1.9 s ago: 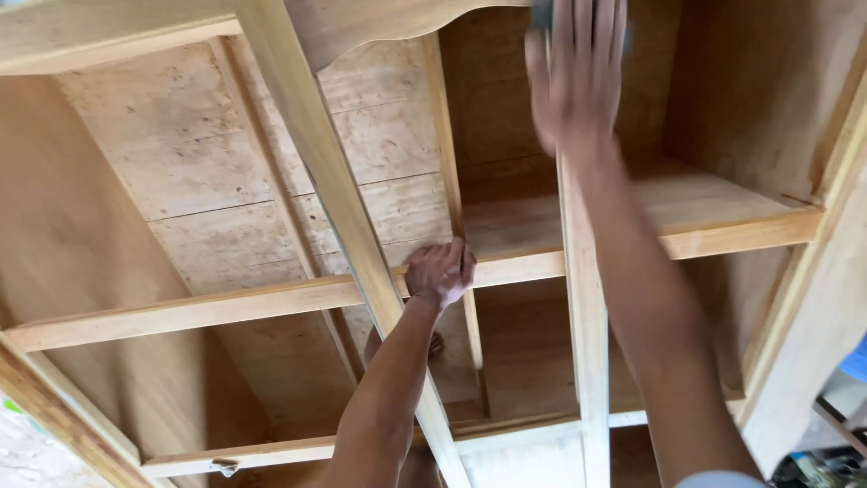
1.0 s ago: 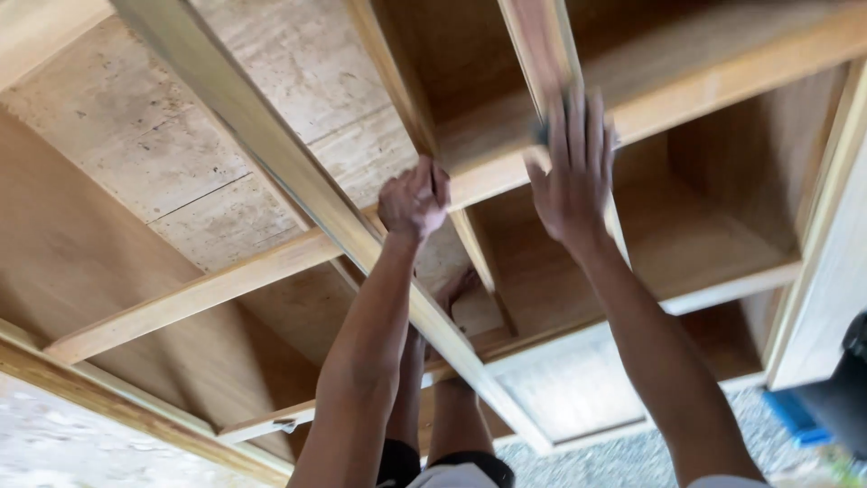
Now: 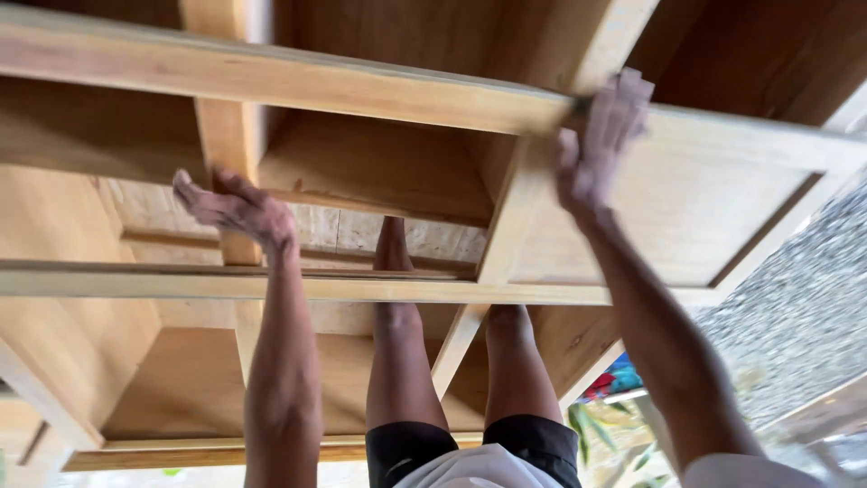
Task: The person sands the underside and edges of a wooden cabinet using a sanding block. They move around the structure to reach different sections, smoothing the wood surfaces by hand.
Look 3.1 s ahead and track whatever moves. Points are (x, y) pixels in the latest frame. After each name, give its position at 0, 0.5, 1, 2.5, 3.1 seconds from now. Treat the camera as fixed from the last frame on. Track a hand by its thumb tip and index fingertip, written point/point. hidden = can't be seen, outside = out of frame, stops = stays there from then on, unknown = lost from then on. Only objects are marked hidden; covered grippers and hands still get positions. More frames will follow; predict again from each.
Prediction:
dark gray sanding block: (603, 108) (831, 150) (789, 150) (798, 195) (817, 202)
left hand: (224, 174)/(187, 170) (465, 85)/(431, 77) (526, 74)/(476, 57) (440, 58)/(426, 59) (492, 77)/(488, 73)
right hand: (551, 137)/(579, 83) (780, 155)/(815, 135) (745, 156)/(783, 142) (772, 199)/(798, 182) (784, 214)/(812, 190)

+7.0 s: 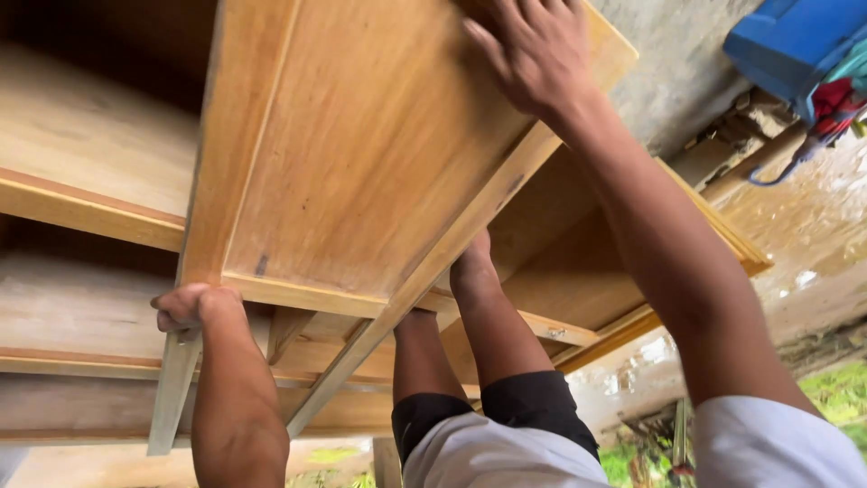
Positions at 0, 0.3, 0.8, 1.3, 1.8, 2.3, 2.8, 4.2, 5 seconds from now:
dark gray sanding block: hidden hidden outside (562, 31) (624, 90) (591, 104) (532, 148) hidden (388, 329)
left hand: (153, 300)/(167, 300) (158, 296)/(166, 296) (153, 299)/(159, 298) (156, 290)/(163, 300) (211, 267)/(176, 280) (214, 266)/(181, 279) (213, 267)/(176, 281) (217, 260)/(188, 274) (368, 319)/(372, 316)

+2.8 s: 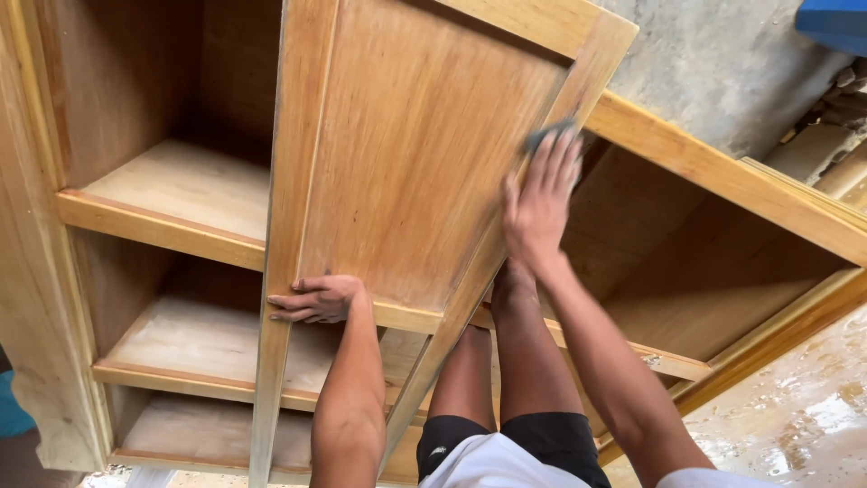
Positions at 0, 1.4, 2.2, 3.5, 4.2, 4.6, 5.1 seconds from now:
dark gray sanding block: (553, 138) hidden (444, 339) (439, 311) (461, 273) (455, 286) (447, 300)
left hand: (294, 287)/(267, 300) (298, 283)/(277, 297) (431, 340)/(437, 340) (380, 379)/(375, 378) stops

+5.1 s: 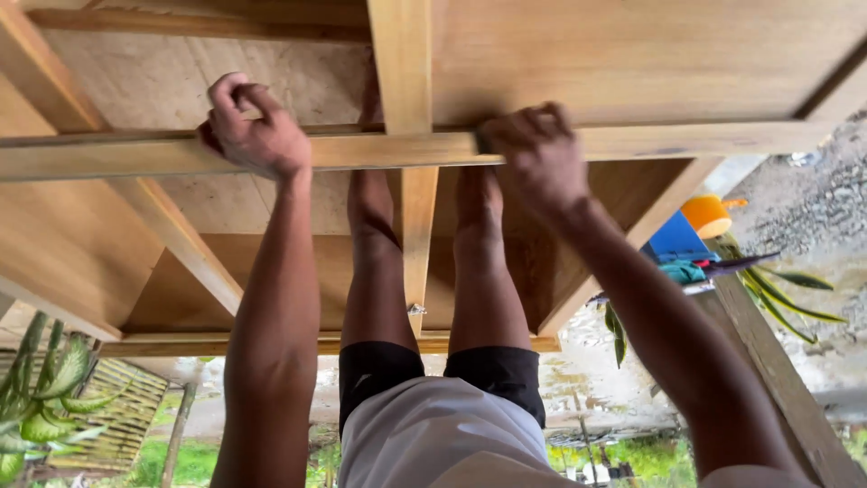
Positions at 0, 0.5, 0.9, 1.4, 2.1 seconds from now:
dark gray sanding block: (499, 138) (521, 139) (727, 135) (597, 138) (680, 136)
left hand: (245, 93)/(251, 85) (253, 103)/(260, 91) (251, 101)/(264, 93) (289, 94)/(271, 72) (547, 158)/(548, 130)
right hand: (513, 137)/(488, 131) (539, 153)/(522, 141) (702, 117)/(710, 123) (609, 144)/(586, 136) (692, 125)/(678, 129)

